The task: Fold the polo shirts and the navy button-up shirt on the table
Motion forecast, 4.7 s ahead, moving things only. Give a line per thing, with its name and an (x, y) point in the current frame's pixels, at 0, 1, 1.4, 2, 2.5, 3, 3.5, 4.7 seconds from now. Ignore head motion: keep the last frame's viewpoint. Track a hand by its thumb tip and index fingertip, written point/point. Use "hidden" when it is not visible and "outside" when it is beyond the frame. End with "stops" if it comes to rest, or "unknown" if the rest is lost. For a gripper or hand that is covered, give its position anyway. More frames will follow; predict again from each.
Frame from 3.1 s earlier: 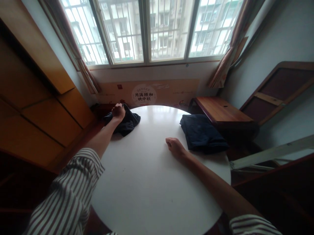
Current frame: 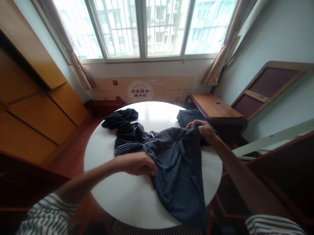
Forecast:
grey polo shirt with white trim: (172, 163) (169, 164) (170, 162) (159, 139) (158, 139) (149, 137) (151, 136) (151, 153)
left hand: (153, 172)/(157, 176) (143, 123)/(142, 121) (144, 138)/(141, 139) (138, 107)/(138, 109) (151, 163)/(145, 166) (119, 148)/(116, 156) (124, 153)/(126, 152) (120, 106)/(118, 105)
right hand: (195, 128)/(193, 127) (160, 121)/(159, 119) (166, 123)/(165, 123) (167, 116)/(166, 114) (184, 158)/(176, 147) (183, 157)/(174, 153) (176, 156)/(176, 159) (139, 210)/(124, 188)

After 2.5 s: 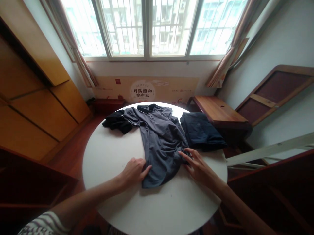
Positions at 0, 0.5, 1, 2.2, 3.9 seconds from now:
grey polo shirt with white trim: (159, 142) (151, 140) (153, 139) (151, 155) (154, 161)
left hand: (151, 167)/(145, 170) (119, 150)/(116, 158) (124, 156)/(126, 154) (122, 106)/(120, 105) (151, 133)/(150, 125)
right hand: (186, 164)/(179, 152) (186, 162)/(176, 158) (179, 161)/(179, 165) (137, 219)/(123, 194) (180, 114)/(181, 111)

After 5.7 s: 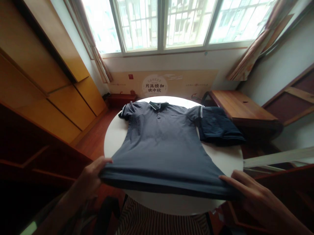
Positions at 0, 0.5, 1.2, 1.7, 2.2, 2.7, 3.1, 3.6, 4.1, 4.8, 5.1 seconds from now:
grey polo shirt with white trim: (162, 145) (160, 150) (163, 152) (163, 152) (162, 153) (161, 151) (164, 148) (164, 147) stops
left hand: (99, 175)/(112, 164) (99, 191)/(95, 192) (148, 131)/(147, 133) (164, 133)/(163, 125) unknown
right hand: (241, 189)/(220, 178) (235, 208)/(222, 195) (204, 118)/(204, 119) (190, 112)/(192, 107) (180, 111)/(181, 111) (183, 107)/(184, 106) (187, 102)/(188, 102) (155, 149)/(152, 138) (153, 183)/(142, 161) (152, 190)/(147, 177) (154, 192)/(152, 190)

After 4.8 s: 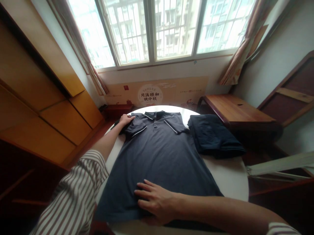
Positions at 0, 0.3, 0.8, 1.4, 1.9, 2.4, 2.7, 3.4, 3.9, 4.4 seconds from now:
left hand: (134, 118)/(132, 118) (130, 113)/(129, 113) (125, 134)/(123, 138) (107, 217)/(120, 211) (94, 220)/(112, 209) (87, 214)/(93, 217) (92, 219)/(96, 224) (90, 223)/(101, 211) (91, 225)/(87, 232) (98, 189)/(91, 198)
right hand: (144, 224)/(139, 206) (147, 227)/(145, 223) (153, 213)/(150, 206) (197, 228)/(186, 221) (235, 226)/(213, 212) (242, 227)/(221, 218) (245, 230)/(221, 217) (247, 229)/(224, 219) (233, 229)/(226, 230) (198, 189)/(200, 193)

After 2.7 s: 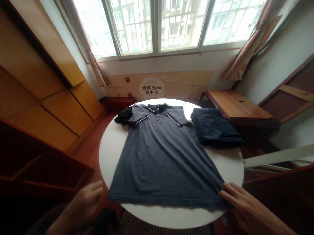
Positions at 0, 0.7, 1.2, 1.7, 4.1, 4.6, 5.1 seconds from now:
left hand: (104, 196)/(107, 200) (103, 198)/(112, 189) (103, 200)/(99, 206) (107, 172)/(101, 179) (97, 181)/(102, 179) unknown
right hand: (238, 206)/(218, 196) (240, 205)/(220, 198) (228, 205)/(221, 206) (200, 173)/(202, 176) unknown

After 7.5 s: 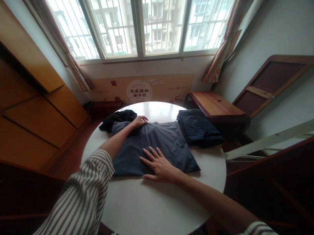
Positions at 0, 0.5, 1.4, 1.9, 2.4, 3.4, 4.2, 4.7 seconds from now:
grey polo shirt with white trim: (153, 148) (153, 148) (153, 148) (150, 148) (156, 149) (169, 145) stops
left hand: (148, 122)/(148, 121) (144, 144)/(146, 145) (118, 173)/(133, 160) (106, 154)/(111, 152) unknown
right hand: (143, 180)/(139, 158) (144, 173)/(142, 159) (166, 171)/(165, 170) (129, 143)/(127, 142) (131, 127)/(129, 126) (176, 124)/(174, 125) (172, 155)/(168, 146) (201, 170)/(185, 163)

